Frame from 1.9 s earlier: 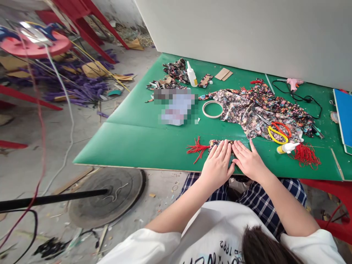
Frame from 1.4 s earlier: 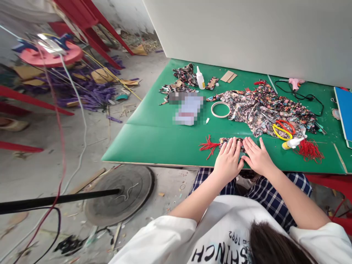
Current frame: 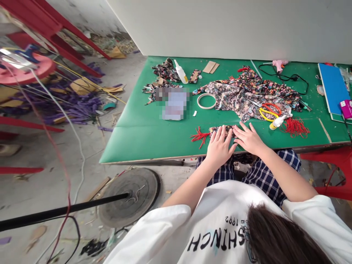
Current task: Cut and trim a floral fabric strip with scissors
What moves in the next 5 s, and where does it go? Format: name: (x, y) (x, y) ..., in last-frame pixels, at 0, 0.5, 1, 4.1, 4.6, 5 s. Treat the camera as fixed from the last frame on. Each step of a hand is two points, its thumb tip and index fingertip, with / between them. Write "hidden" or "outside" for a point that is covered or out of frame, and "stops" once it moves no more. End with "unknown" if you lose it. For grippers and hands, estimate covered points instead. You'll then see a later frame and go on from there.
left hand: (234, 143)/(231, 130) (237, 140)/(234, 128) (235, 136)/(235, 128) unknown
right hand: (235, 140)/(231, 130) (243, 132)/(239, 126) (243, 132)/(240, 128) (243, 133)/(239, 129) (234, 136)/(231, 129) (231, 140)/(227, 130)

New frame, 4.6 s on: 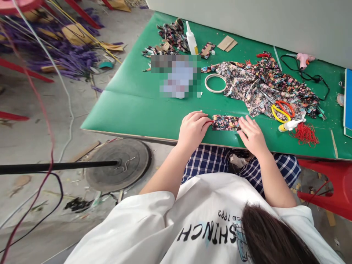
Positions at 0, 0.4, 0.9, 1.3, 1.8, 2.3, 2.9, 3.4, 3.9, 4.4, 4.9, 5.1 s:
floral fabric strip with red tassel: (227, 123) (231, 122) (227, 122) (229, 122) (229, 122) (229, 122) (227, 121) (225, 124) (228, 123) (227, 122) (232, 128) (233, 137)
left hand: (212, 121)/(212, 123) (229, 129)/(229, 119) (230, 132)/(231, 122) (232, 131)/(233, 121) (234, 134)/(235, 118) (238, 142)/(235, 119) (234, 149)/(238, 134) (234, 162)/(233, 154) (236, 138)/(231, 120) (236, 136)/(232, 119) (238, 144)/(235, 125) (230, 148)/(235, 135)
right hand: (239, 131)/(236, 123) (234, 134)/(232, 122) (235, 132)/(234, 118) (235, 134)/(233, 118) (235, 135)/(234, 120) (238, 133)/(234, 119) (236, 133)/(234, 119) (234, 134)/(233, 122) (236, 132)/(236, 120) (237, 130)/(236, 120) (253, 132)/(243, 127) (254, 137)/(246, 131)

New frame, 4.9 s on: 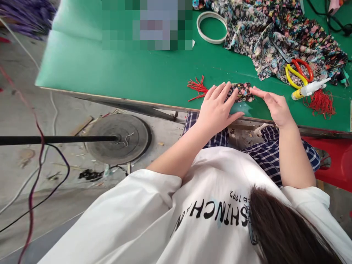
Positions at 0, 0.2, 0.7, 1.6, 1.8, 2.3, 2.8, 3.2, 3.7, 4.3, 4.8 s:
floral fabric strip with red tassel: (235, 92) (237, 103) (234, 106) (253, 117) (252, 118) (250, 123) (247, 114) (248, 120) (249, 110) (253, 107) (248, 108)
left hand: (242, 113)/(238, 90) (232, 118)/(238, 103) (231, 110)/(225, 110) (249, 134)/(244, 132) (248, 135)/(241, 136) (249, 143)/(241, 149) (248, 136)/(245, 143) (251, 143)/(244, 150) (246, 137)/(243, 151) (253, 138)/(245, 145) (248, 131)/(241, 127)
right hand: (263, 95)/(249, 91) (263, 102)/(252, 97) (276, 108)/(267, 88) (254, 114)/(299, 95) (253, 114)/(301, 93) (262, 114)/(298, 94) (262, 119)/(293, 95) (254, 128)/(288, 91) (251, 132)/(275, 92) (257, 129)/(280, 93) (244, 135)/(280, 92)

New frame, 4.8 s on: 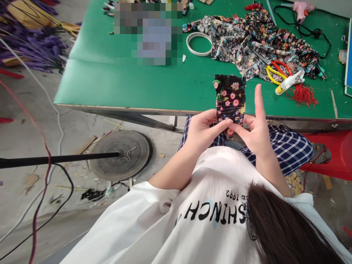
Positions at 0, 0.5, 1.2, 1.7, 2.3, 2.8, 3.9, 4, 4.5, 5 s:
floral fabric strip with red tassel: (230, 101) (237, 121) (235, 132) (228, 130) (236, 127) (225, 113) (196, 51) (199, 50) (201, 54) (203, 58)
scissors with red and yellow handles: (273, 67) (273, 67) (273, 67) (273, 67) (273, 67) (273, 67) (273, 67) (269, 65) (268, 74) (310, 44)
small white glue bottle with yellow label: (287, 84) (287, 84) (287, 84) (287, 84) (287, 84) (286, 84) (218, 39) stops
left hand: (232, 120)/(228, 120) (237, 130)/(230, 138) (237, 128)/(227, 136) (228, 117)/(226, 122) (238, 125)/(238, 124) (226, 111)/(226, 115) (202, 54)/(197, 54) (203, 54)/(197, 54) (207, 58)/(200, 56) (210, 60)/(204, 60)
right hand: (229, 123)/(257, 85) (240, 116)/(258, 87) (243, 114)/(258, 88) (234, 121)/(235, 105) (243, 111)/(241, 115) (285, 88)/(297, 84) (246, 61)/(250, 48) (268, 67)/(267, 64) (273, 84)/(272, 77) (298, 46)/(298, 55)

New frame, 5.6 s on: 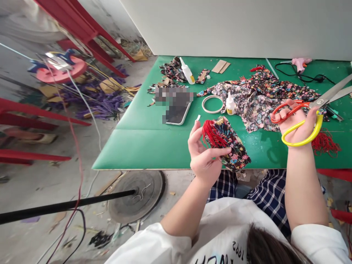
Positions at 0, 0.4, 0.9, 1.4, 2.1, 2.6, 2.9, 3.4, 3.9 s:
floral fabric strip with red tassel: (228, 144) (218, 138) (230, 138) (243, 147) (232, 144) (233, 144) (216, 139) (203, 131) (206, 174)
scissors with red and yellow handles: (313, 107) (299, 109) (260, 122) (270, 115) (261, 120) (265, 122) (268, 126) (267, 123) (265, 124)
left hand: (226, 144)/(224, 152) (220, 139)/(220, 134) (233, 139)/(226, 139) (237, 156)/(241, 147) (237, 146)/(235, 137) (241, 151)/(235, 140) (232, 150)/(219, 139) (230, 148)/(216, 139) (233, 155)/(225, 153)
right hand: (316, 105)/(287, 103) (296, 111)/(273, 108) (233, 138)/(246, 129) (247, 127)/(253, 124) (233, 137)/(247, 131) (234, 139)/(249, 133) (235, 152)/(251, 142) (233, 151)/(249, 139) (234, 148)/(248, 137)

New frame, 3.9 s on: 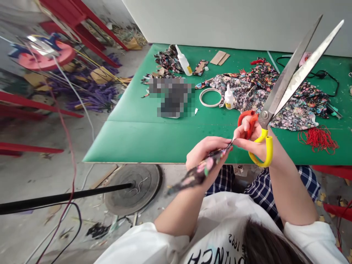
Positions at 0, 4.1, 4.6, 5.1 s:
floral fabric strip with red tassel: (202, 169) (211, 138) stops
scissors with red and yellow handles: (265, 117) (259, 190) stops
left hand: (231, 150)/(222, 148) (235, 167)/(226, 158) stops
right hand: (231, 143)/(246, 132) (253, 217)/(253, 209) (253, 218)/(254, 210) unknown

